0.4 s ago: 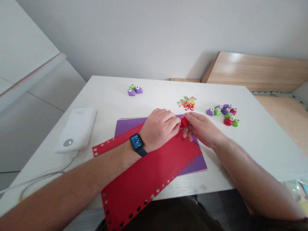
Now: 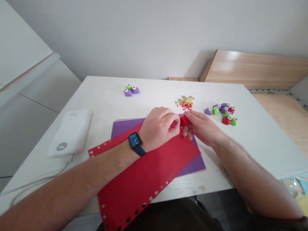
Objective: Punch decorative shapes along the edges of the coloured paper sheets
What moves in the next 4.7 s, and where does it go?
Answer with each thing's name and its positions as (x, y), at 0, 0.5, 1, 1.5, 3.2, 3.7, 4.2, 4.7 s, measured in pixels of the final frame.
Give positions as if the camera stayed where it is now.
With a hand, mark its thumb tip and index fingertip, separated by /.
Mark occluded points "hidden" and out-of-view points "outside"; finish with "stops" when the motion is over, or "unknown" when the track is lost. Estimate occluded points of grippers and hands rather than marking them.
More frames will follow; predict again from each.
red paper sheet with punched edges: (144, 164) (144, 164) (144, 164) (149, 159) (133, 158) (125, 158) (119, 157) (131, 154)
red craft punch: (183, 120) (191, 112) (200, 106) (193, 111) (185, 118) (182, 120) (182, 120) (178, 125)
left hand: (177, 121)/(177, 124) (176, 118)/(174, 120) (177, 107)/(177, 110) (161, 127)/(154, 116) (148, 111)/(142, 115) unknown
right hand: (183, 112)/(183, 121) (193, 102)/(192, 112) (205, 95)/(201, 105) (194, 102)/(193, 109) (185, 114)/(186, 116) (183, 117)/(184, 119) (183, 118)/(183, 119) (178, 125)/(177, 125)

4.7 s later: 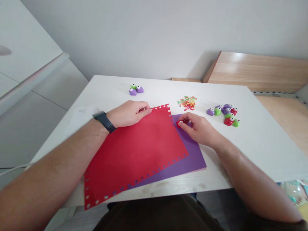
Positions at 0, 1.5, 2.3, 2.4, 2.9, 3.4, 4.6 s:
red paper sheet with punched edges: (135, 149) (138, 151) (139, 151) stops
right hand: (180, 124)/(179, 124) (181, 130)/(175, 126) stops

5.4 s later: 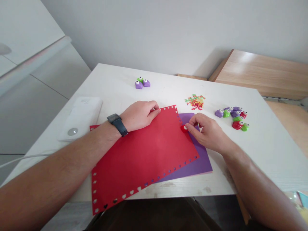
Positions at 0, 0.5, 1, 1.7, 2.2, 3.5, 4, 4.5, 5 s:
left hand: (160, 111)/(158, 112) (160, 111)/(158, 111) (159, 109)/(158, 111) (159, 109)/(158, 110) (160, 110)/(159, 111) (185, 117)/(182, 116) (201, 111)/(192, 116) (197, 112)/(190, 115) (196, 113)/(190, 114)
right hand: (187, 125)/(191, 128) (186, 125)/(189, 131) (186, 126)/(190, 132) (187, 126)/(191, 131) (186, 126)/(190, 131) (186, 126)/(191, 131) (189, 128)/(184, 129) (189, 128)/(187, 133) (188, 128)/(186, 133)

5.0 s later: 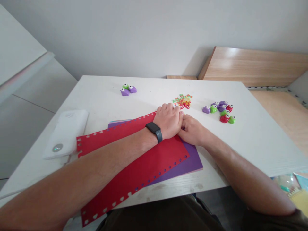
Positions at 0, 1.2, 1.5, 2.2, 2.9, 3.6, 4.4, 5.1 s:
red craft punch: hidden (175, 127) (178, 118) (182, 113) (187, 108) (186, 108) (181, 117) (200, 111)
left hand: (182, 113)/(177, 114) (160, 140)/(156, 128) stops
right hand: (177, 128)/(176, 134) (178, 129)/(173, 127) (181, 121)/(177, 117) unknown

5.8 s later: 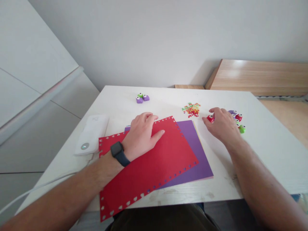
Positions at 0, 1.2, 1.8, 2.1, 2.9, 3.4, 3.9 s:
purple craft punch: (139, 100) (180, 130) (187, 131) (187, 130) (188, 130) (187, 132) (187, 134)
left hand: (162, 130)/(158, 119) (180, 133)/(184, 120) (174, 132)/(170, 118) (165, 132)/(159, 117) (160, 119)/(159, 122) stops
right hand: (204, 117)/(209, 111) (187, 135)/(184, 122) (190, 135)/(186, 131) (191, 134)/(188, 130) (191, 134)/(188, 130) (191, 134)/(188, 131) (191, 135)/(187, 132)

